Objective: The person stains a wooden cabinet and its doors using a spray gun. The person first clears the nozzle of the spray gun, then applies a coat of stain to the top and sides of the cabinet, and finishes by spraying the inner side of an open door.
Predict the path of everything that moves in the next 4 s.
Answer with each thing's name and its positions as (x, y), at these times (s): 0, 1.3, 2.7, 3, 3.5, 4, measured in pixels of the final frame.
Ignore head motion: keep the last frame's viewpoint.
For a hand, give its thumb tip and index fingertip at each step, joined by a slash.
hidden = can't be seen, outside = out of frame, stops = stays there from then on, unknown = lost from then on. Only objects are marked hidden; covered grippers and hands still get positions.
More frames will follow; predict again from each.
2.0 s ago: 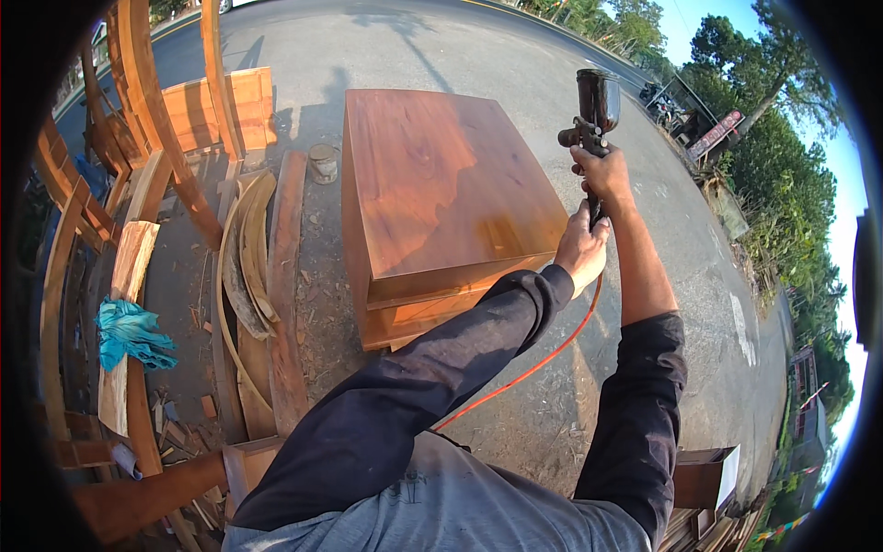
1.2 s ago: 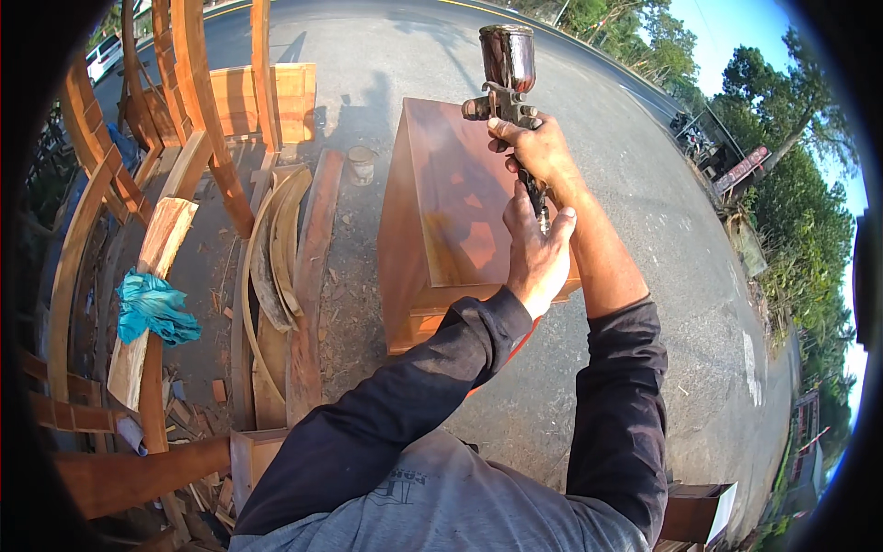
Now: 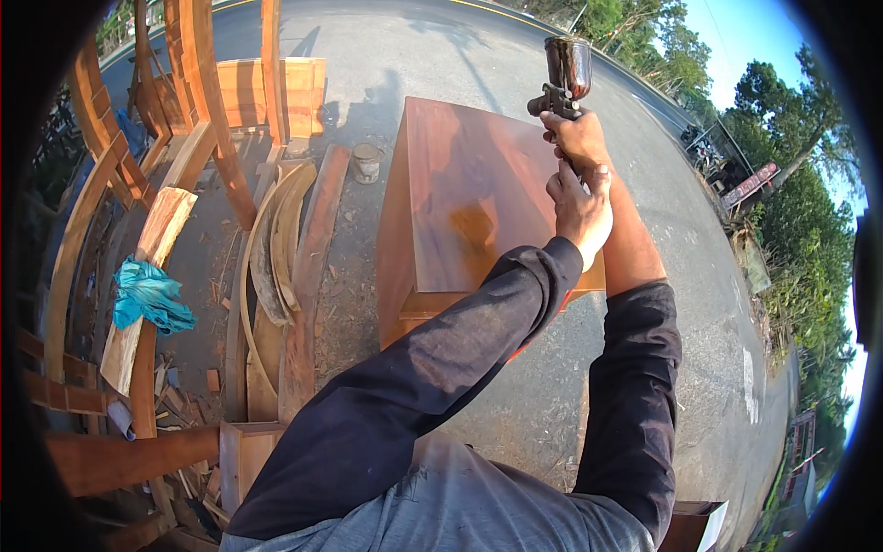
spray gun with metal cup: (563, 101) (615, 107) (440, 62) (538, 239) (660, 366) (625, 354)
orange air hose: (524, 349) (539, 334) hidden (452, 409) (538, 468) (562, 447)
left hand: (602, 168)/(562, 159) (626, 147)/(607, 156) (474, 222)/(446, 176) (455, 424)/(458, 348) (493, 453)/(505, 429) (550, 448)/(547, 423)
right hand: (543, 113)/(546, 121) (593, 122)/(605, 123) (423, 83)/(433, 91) (486, 263)/(503, 247) (633, 387)/(635, 375) (617, 384)/(623, 364)

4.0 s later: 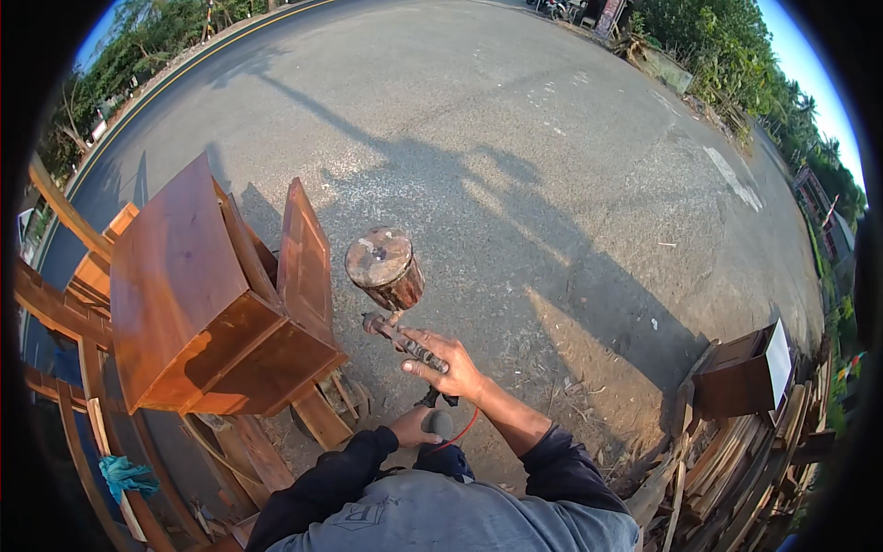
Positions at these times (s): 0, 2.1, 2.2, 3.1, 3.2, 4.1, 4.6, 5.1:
spray gun with metal cup: (396, 320) (462, 125) (462, 126) (429, 197) (425, 205) (413, 182) (385, 183) (365, 162)
orange air hose: (466, 429) (478, 300) (477, 307) (441, 385) (442, 386) (448, 393) (465, 305) (445, 310)
left hand: (441, 442)/(435, 408) (456, 359)/(438, 360) (455, 370)/(437, 371) (445, 391)/(434, 393) (443, 391)/(433, 393) (445, 391)/(432, 395) (438, 395)/(424, 398) (433, 400)/(418, 405)
right hand: (405, 368)/(403, 334) (482, 155)/(464, 132) (483, 155)/(465, 132) (462, 226)/(441, 201) (459, 232)/(438, 207) (454, 201)/(427, 184) (424, 206)/(400, 184) (395, 185)/(375, 163)

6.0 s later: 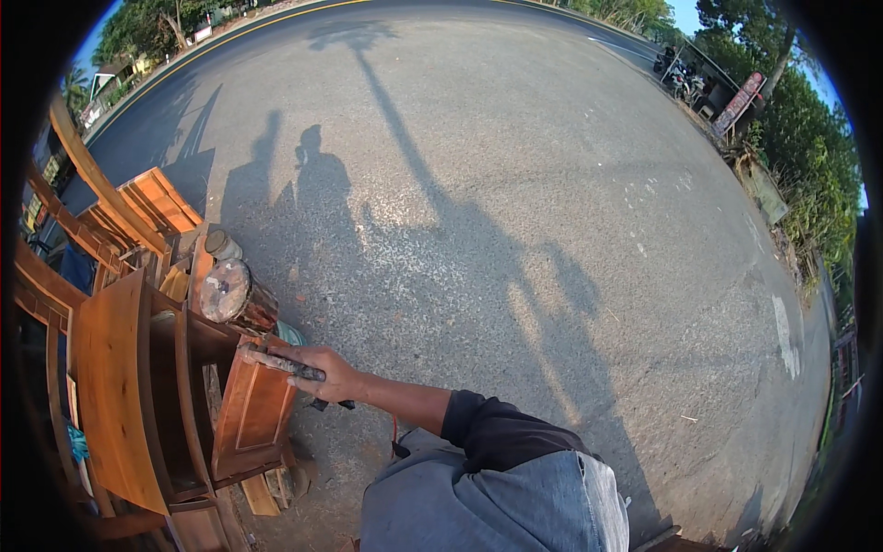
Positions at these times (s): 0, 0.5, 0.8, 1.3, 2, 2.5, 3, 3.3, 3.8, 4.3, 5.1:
spray gun with metal cup: (262, 339) (251, 361) (256, 359) (239, 315) (197, 321) (198, 432) (184, 353) (194, 272) (201, 385) (217, 441) (201, 358)
orange air hose: (395, 429) (388, 434) (394, 433) (376, 443) (359, 455) (377, 459) (369, 453) (354, 450) (386, 464) (394, 456) (388, 440)
left hand: (358, 515)/(342, 510) (354, 520)/(338, 515) (355, 528)/(338, 524) outside/(351, 551) outside outside outside outside outside outside outside
right hand: (291, 382)/(272, 346) (283, 403)/(263, 368) (283, 402)/(263, 367) (252, 354)/(244, 329) (209, 355)/(206, 343) (232, 457)/(213, 439) (206, 389)/(196, 372) (203, 311)/(201, 295) (231, 417)/(217, 401) (246, 460)/(230, 449) (222, 382)/(212, 367)

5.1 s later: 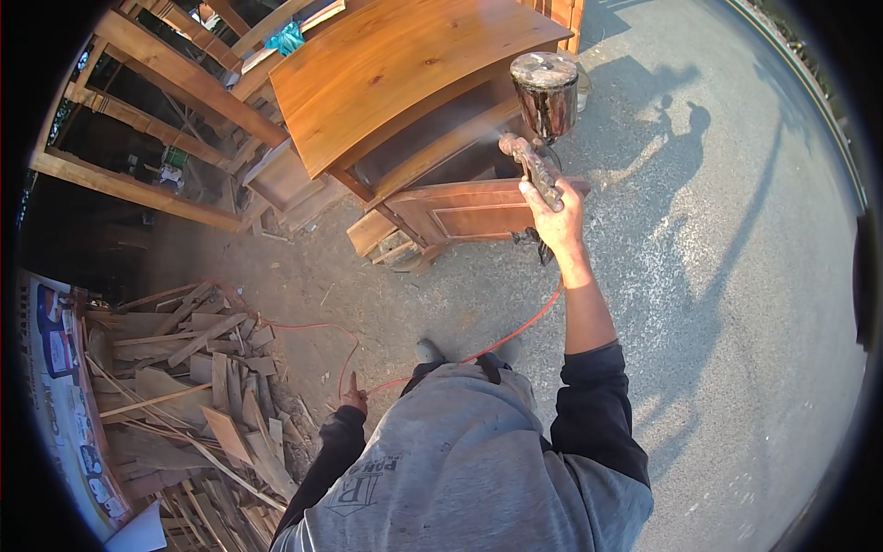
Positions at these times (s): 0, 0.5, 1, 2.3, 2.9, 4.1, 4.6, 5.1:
spray gun with metal cup: (537, 148) (590, 171) (485, 242) (605, 209) (530, 220) (575, 212) (526, 238) (492, 246)
orange air hose: (494, 345) (476, 345) (483, 366) (494, 350) (510, 334) (508, 275) (481, 286) (473, 286)
paneled wooden cabinet door: (476, 213) (476, 213) (476, 213) (428, 311) (414, 297) (405, 299) stops
left hand: (357, 395)/(349, 371) (352, 389)/(344, 367) (396, 374)/(392, 344) (421, 419)/(406, 364) (405, 403)/(393, 365) (480, 399)/(470, 371) (475, 419)/(466, 396) (478, 421)/(469, 399)
right hand: (525, 184)/(533, 165) (565, 198)/(574, 190) (484, 291)/(489, 253) (580, 235)/(584, 224) (517, 247)/(532, 224) (563, 230)/(570, 219) (519, 260)/(524, 247) (496, 270)/(498, 255)

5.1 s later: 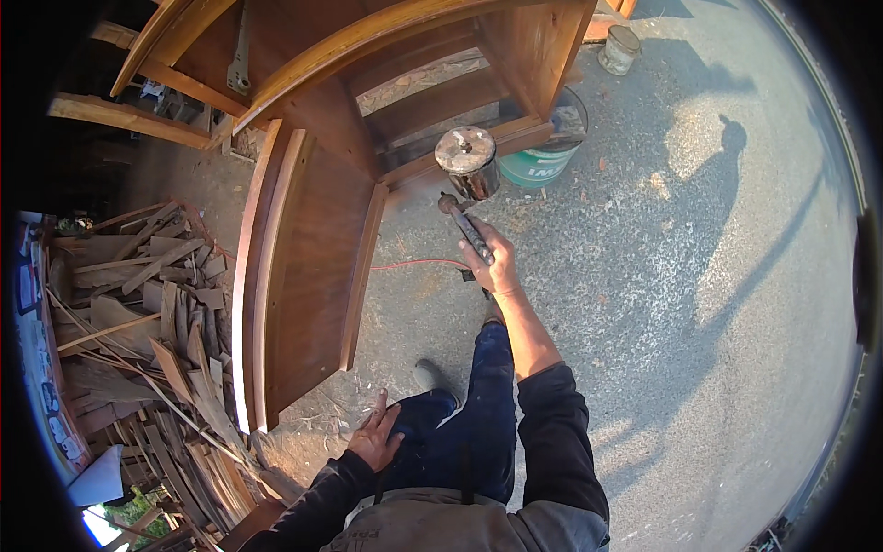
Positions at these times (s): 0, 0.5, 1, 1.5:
spray gun with metal cup: (465, 207) (601, 183) (487, 217) (485, 220)
orange air hose: (425, 261) (462, 259) (430, 254) (433, 250)
right hand: (464, 244)/(472, 221) (574, 199)/(590, 187) (480, 248)/(489, 229) (482, 249)/(490, 229)

